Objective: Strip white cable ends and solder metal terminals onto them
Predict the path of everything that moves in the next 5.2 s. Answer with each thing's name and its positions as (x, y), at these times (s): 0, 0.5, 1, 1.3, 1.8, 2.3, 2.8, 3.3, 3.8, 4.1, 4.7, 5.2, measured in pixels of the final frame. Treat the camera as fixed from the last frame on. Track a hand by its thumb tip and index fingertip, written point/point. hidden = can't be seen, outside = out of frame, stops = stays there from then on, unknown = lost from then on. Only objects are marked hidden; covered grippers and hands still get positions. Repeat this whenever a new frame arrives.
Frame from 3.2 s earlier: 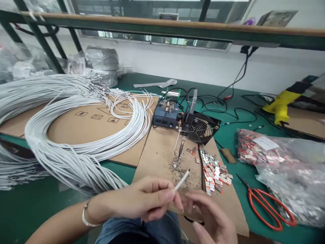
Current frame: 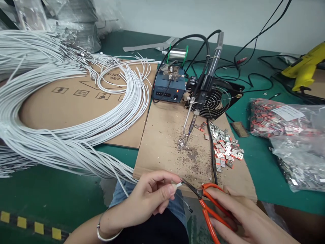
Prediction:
white cable: (176, 186) (175, 185) (182, 197) (180, 195) (185, 195) (180, 192) (175, 190) (179, 197) (178, 190) (179, 188) (172, 203) (158, 173)
left hand: (180, 189)/(181, 185) (178, 187)/(181, 183) (189, 201)/(183, 203) (182, 195)/(184, 203) (193, 209)/(187, 212) (183, 198)/(184, 202) (186, 198)/(174, 196) (188, 198)/(177, 208) (188, 199)/(178, 199) (189, 195)/(178, 194) (191, 196)/(175, 197) (178, 161)/(162, 167)

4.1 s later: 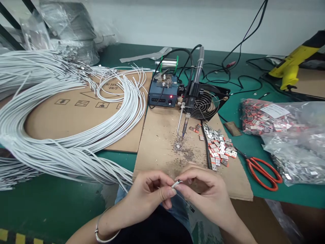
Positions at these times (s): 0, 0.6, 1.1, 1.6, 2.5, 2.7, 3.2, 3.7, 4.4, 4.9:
white cable: (174, 186) (168, 200) (154, 173) (152, 165) (152, 149) (150, 142) (143, 148) (141, 151) stops
brown cleaning sponge: (232, 129) (232, 129) (232, 129) (232, 129) (232, 129) (233, 127) (239, 119) (195, 153) (194, 152) (192, 145)
left hand: (182, 191)/(174, 193) (183, 191)/(171, 195) (171, 160)/(158, 168) (175, 149)/(171, 149) (173, 140)/(164, 143) (168, 133)/(160, 135) (162, 127)/(156, 127) (160, 128)/(155, 126) (159, 129)/(155, 126) (159, 126)/(154, 126)
right hand: (175, 186)/(175, 186) (174, 183)/(175, 192) (223, 124)/(222, 126) (214, 133)/(216, 136) (216, 142)/(212, 144) (234, 126)/(235, 128) (234, 123)/(235, 123) (191, 147)/(188, 148) (192, 144)/(192, 151) (190, 145)/(201, 155)

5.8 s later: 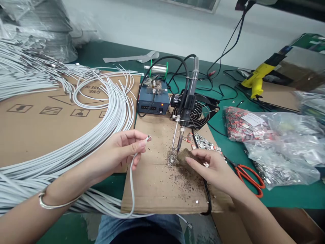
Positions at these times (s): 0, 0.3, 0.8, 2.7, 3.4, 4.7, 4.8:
white cable: (132, 184) (132, 184) (129, 189) (136, 191) (143, 188) (151, 184) (151, 183)
brown cleaning sponge: (187, 159) (194, 161) (186, 166) hidden (217, 131) stops
left hand: (152, 145)/(148, 143) (152, 146)/(148, 143) (150, 151)/(147, 147) (157, 156)/(152, 152) (166, 163)/(159, 162) (173, 161)/(176, 163) (173, 160)/(175, 162)
right hand: (186, 159)/(198, 169) (192, 161)/(194, 167) (184, 164)/(188, 172) unknown

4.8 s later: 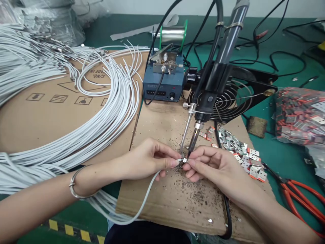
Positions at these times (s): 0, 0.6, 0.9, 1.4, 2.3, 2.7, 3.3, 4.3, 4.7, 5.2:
left hand: (180, 166)/(183, 169) (180, 167)/(185, 170) (181, 168)/(184, 169) (180, 167)/(183, 170) (181, 167)/(184, 169) (181, 167)/(184, 169) (181, 168)/(184, 169) (181, 164)/(176, 167) stops
right hand: (185, 162)/(188, 163) (187, 160)/(188, 163) (188, 161)/(190, 164) (186, 160)/(189, 165) (187, 160)/(191, 165) (188, 159)/(190, 163) (187, 166)/(190, 164) (185, 166)/(189, 166) (186, 167)/(190, 167) (184, 169)/(190, 167)

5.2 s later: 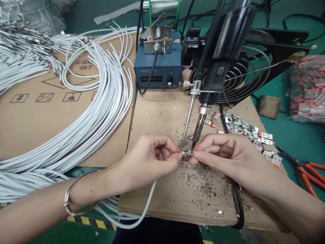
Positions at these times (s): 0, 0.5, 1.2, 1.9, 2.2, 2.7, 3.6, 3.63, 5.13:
left hand: (185, 159)/(179, 163) (187, 160)/(182, 164) (183, 161)/(182, 163) (183, 160)/(183, 162) (185, 161)/(184, 162) (185, 161)/(184, 163) (183, 163)/(183, 165) (183, 163)/(183, 165) outside

